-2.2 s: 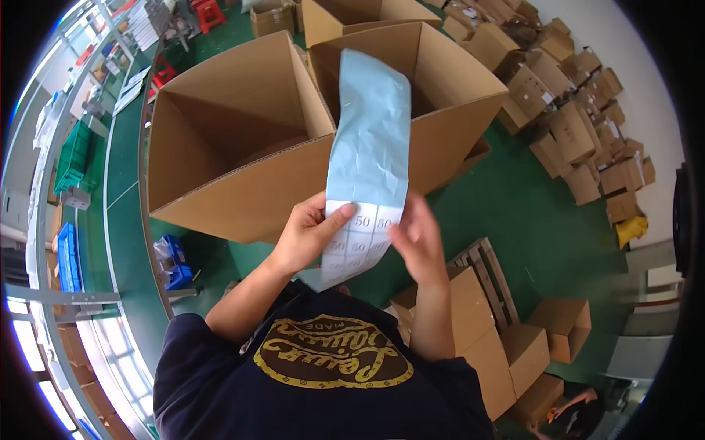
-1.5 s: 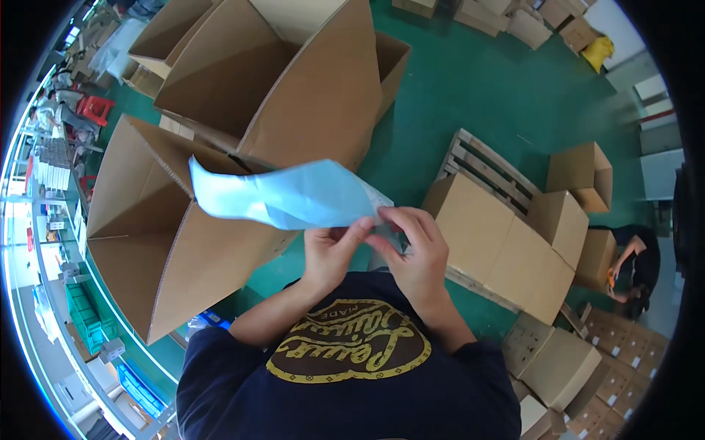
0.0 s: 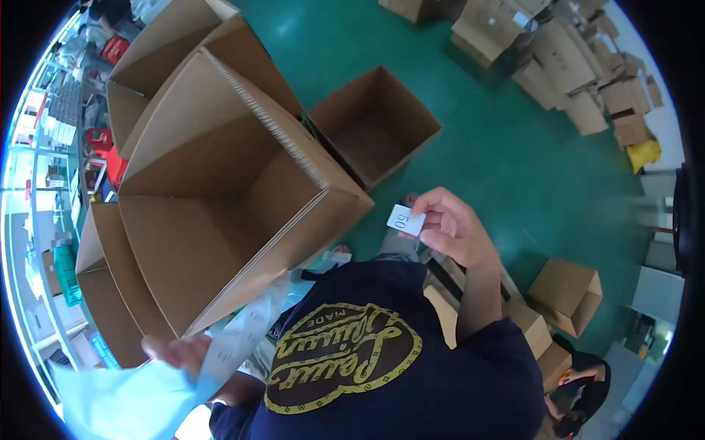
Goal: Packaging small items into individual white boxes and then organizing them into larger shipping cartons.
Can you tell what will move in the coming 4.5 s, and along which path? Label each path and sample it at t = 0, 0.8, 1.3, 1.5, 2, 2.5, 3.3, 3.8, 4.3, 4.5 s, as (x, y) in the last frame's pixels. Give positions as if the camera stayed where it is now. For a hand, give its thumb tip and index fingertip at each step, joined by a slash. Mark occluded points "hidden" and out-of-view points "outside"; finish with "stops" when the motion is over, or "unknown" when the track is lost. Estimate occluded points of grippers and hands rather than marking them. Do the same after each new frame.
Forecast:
strip of "50" labels on blue backing: (182, 385) (494, 189) (381, 315) (347, 339) (334, 340) (351, 355) (504, 88) (509, 61) (507, 10) outside
single white "50" sticker: (405, 220) (451, 152) (335, 316) (314, 331) (326, 332) (343, 334) (468, 28) (479, 30) outside outside
left hand: (161, 371)/(174, 364) (465, 191)/(435, 171) (351, 314)/(346, 308) (327, 333)/(326, 323) (316, 333)/(317, 324) (350, 335)/(340, 329) (484, 79)/(462, 67) (483, 51)/(468, 41) (487, 7)/(483, 3) outside
right hand: (419, 221)/(418, 212) (463, 167)/(438, 146) (288, 272)/(224, 274) (298, 231)/(268, 215) (309, 237)/(288, 212) (353, 330)/(311, 285) (479, 40)/(474, 32) (482, 31)/(479, 24) outside outside

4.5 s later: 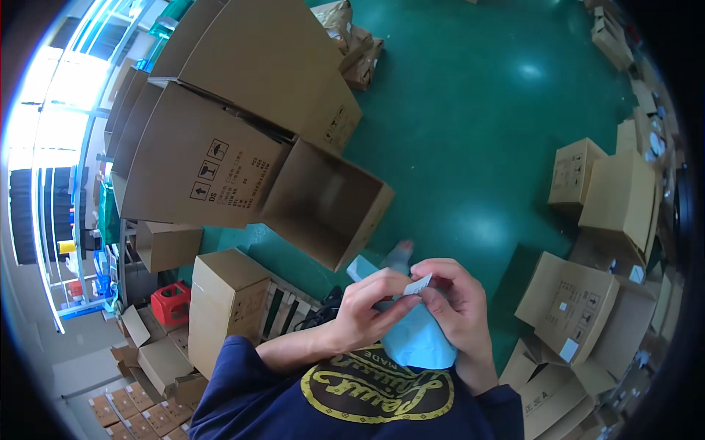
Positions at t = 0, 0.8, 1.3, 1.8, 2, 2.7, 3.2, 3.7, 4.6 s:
strip of "50" labels on blue backing: (416, 333) (439, 159) (382, 97) outside (280, 12) (288, 12) (296, 14) (297, 6) (307, 305)
single white "50" sticker: (418, 285) (397, 101) (352, 69) outside (309, 1) (300, 50) (300, 58) (301, 50) hidden
left hand: (418, 298)/(415, 286) (412, 107)/(406, 111) (361, 84)/(345, 84) outside (251, 11)/(238, 15) (249, 14)/(234, 25) (248, 20)/(237, 28) (254, 13)/(240, 18) (394, 309)/(377, 310)
right hand: (426, 289)/(430, 265) (420, 93)/(411, 87) (361, 60)/(358, 55) outside (313, 0)/(311, 6) (299, 48)/(299, 55) (300, 56)/(304, 62) (344, 37)/(344, 44) (274, 310)/(277, 311)

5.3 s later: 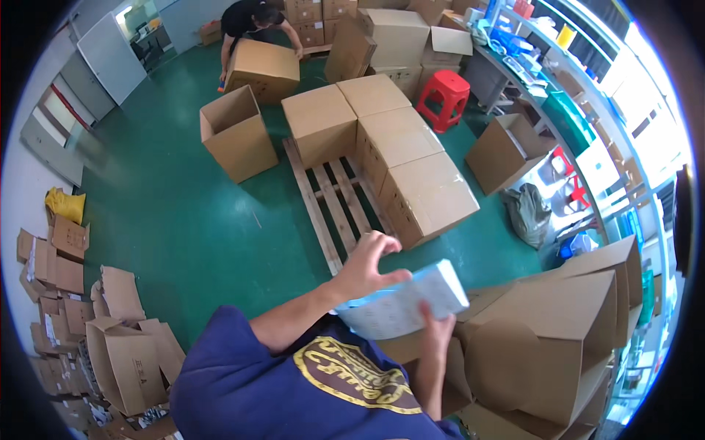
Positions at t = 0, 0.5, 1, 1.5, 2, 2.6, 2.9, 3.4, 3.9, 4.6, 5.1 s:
strip of "50" labels on blue backing: (405, 302) (518, 209) (552, 209) (613, 187) (594, 164) (565, 78) (521, 60) (492, 24) (494, 27) stops
left hand: (412, 276)/(405, 245) (523, 214)/(520, 209) (510, 182)/(504, 181) (538, 145)/(534, 144) (466, 120)/(464, 123) (507, 68)/(506, 69) (522, 59)/(521, 58) (498, 25)/(494, 20) (503, 33)/(498, 28) (533, 65)/(529, 61) (532, 62)/(531, 58)
right hand: (426, 303)/(431, 291) (540, 219)/(531, 213) (563, 204)/(561, 203) (607, 179)/(610, 176) (592, 170)/(594, 172) (563, 82)/(565, 83) (527, 63)/(528, 63) (535, 60)/(535, 58) (560, 96)/(562, 98) (569, 100)/(571, 103) (569, 96)/(570, 97)

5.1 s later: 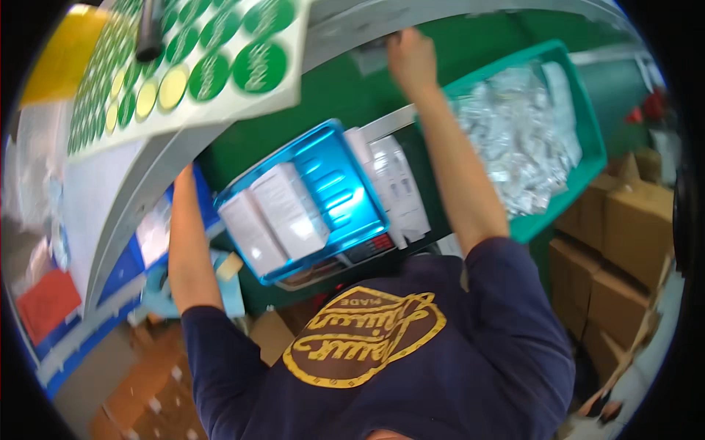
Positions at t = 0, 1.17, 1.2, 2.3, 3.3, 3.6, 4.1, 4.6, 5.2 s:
small white product box: hidden (191, 132) (194, 136) (448, 195) (442, 288) (449, 323) (465, 338) (474, 329) (450, 323)
small white product box: (374, 55) (450, 188) stops
small accessory in clear plastic bag: hidden hidden hidden (568, 198) (466, 291) hidden hidden hidden hidden
left hand: (179, 138)/(162, 137) (185, 151)/(164, 131) (189, 158)/(168, 135) (413, 229)/(416, 210) (427, 328)/(351, 260) (440, 325)/(411, 260) (462, 323)/(440, 256) (470, 318)/(442, 257) (443, 297)/(443, 267)
right hand: (379, 41)/(375, 31) (479, 168)/(486, 155) (478, 166)/(485, 153) (566, 211)/(578, 200) (458, 333)/(486, 269) (455, 310)/(451, 281) (475, 313)/(475, 293) (495, 301)/(472, 285) (453, 297)/(439, 272)

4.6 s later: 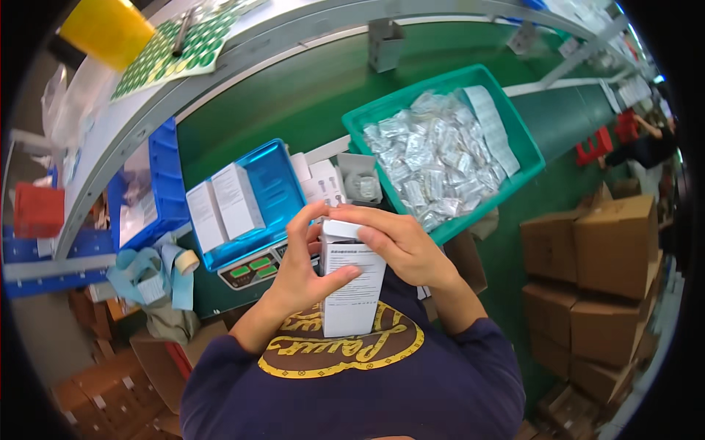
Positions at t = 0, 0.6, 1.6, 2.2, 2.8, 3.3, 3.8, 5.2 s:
small white product box: (352, 277) (341, 277) (252, 191) stops
small white product box: (359, 180) (359, 180) (359, 180) (349, 198) (347, 214) (340, 263) (345, 267) (275, 179)
small accessory in clear plastic bag: hidden hidden hidden (384, 189) (355, 219) hidden hidden hidden
left hand: (355, 273)/(317, 200) (331, 252)/(324, 216) (351, 211)/(327, 169) (359, 218)/(327, 183) (349, 255)/(311, 201) (350, 264)/(338, 221) (348, 263)/(328, 215) (264, 102)/(245, 99)
right hand: (364, 237)/(337, 219) (335, 247)/(319, 219) (421, 166)/(419, 157) (391, 191)/(406, 180) (364, 246)/(370, 215) (355, 237)/(352, 210) (360, 241)/(337, 225) (395, 145)/(395, 131)

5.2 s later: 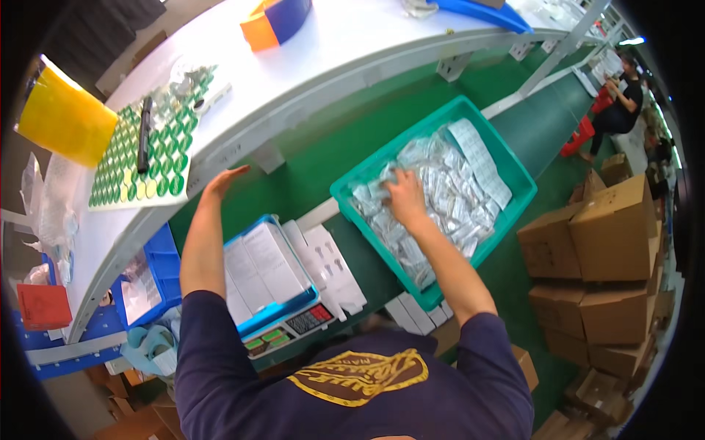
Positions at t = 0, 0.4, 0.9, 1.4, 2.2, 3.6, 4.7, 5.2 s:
small white product box: (268, 157) (262, 153) (283, 284) (300, 350) (343, 375) (345, 369) stops
small accessory in clear plastic bag: (388, 183) (400, 221) (358, 223) (359, 261) hidden (364, 329) (359, 343) hidden
left hand: (248, 168)/(227, 164) (271, 165)/(255, 142) (338, 245)/(294, 212) (353, 279)/(307, 260) (355, 360)/(335, 322) (367, 359)/(343, 326) (356, 364)/(352, 324) (360, 363)/(358, 320)
right hand: (387, 199)/(386, 185) (405, 219)/(405, 210) (358, 221)/(376, 202) (371, 257)/(379, 249) (358, 358)/(354, 324) (362, 294)/(356, 284) (357, 336)/(337, 320) (356, 341)/(330, 325)

